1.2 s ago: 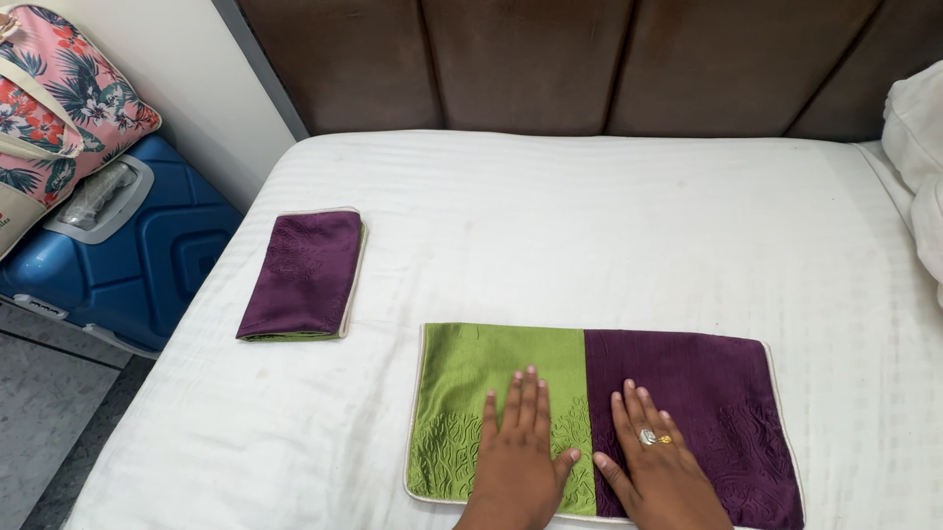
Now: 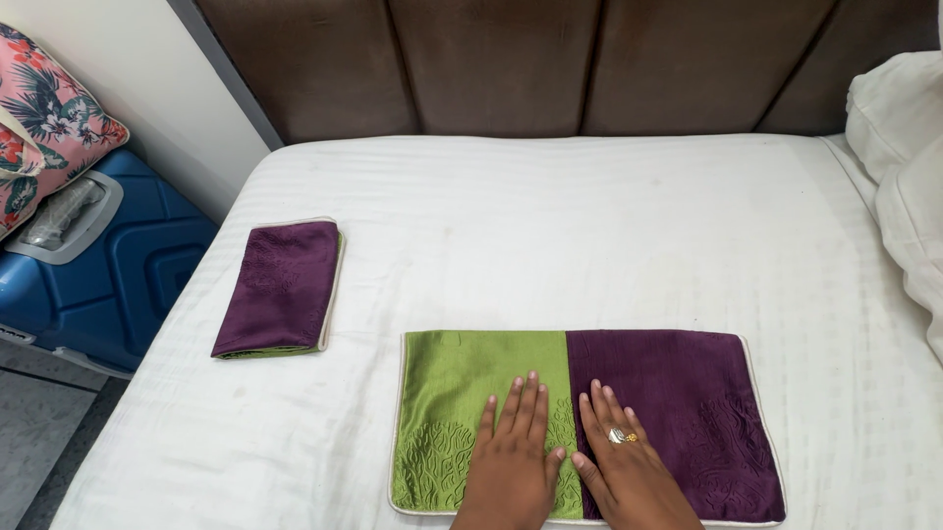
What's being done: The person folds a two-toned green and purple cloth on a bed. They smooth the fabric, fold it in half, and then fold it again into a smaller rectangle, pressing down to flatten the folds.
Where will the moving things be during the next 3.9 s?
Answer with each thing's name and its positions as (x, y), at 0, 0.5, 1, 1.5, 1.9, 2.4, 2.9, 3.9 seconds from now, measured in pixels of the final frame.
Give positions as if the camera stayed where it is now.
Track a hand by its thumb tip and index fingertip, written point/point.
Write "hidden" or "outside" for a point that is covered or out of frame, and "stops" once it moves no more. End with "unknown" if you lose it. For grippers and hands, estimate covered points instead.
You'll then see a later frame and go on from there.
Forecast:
left hand: (565, 445)/(538, 383) (564, 438)/(515, 379) (562, 443)/(510, 377) (565, 444)/(521, 377) (570, 450)/(528, 371) (567, 441)/(501, 377) (568, 459)/(538, 385) (582, 463)/(563, 390)
right hand: (573, 452)/(585, 390) (588, 444)/(611, 382) (590, 445)/(615, 384) (574, 452)/(600, 387) (585, 446)/(605, 382) (594, 441)/(621, 382) (585, 449)/(608, 385) (621, 413)/(649, 357)

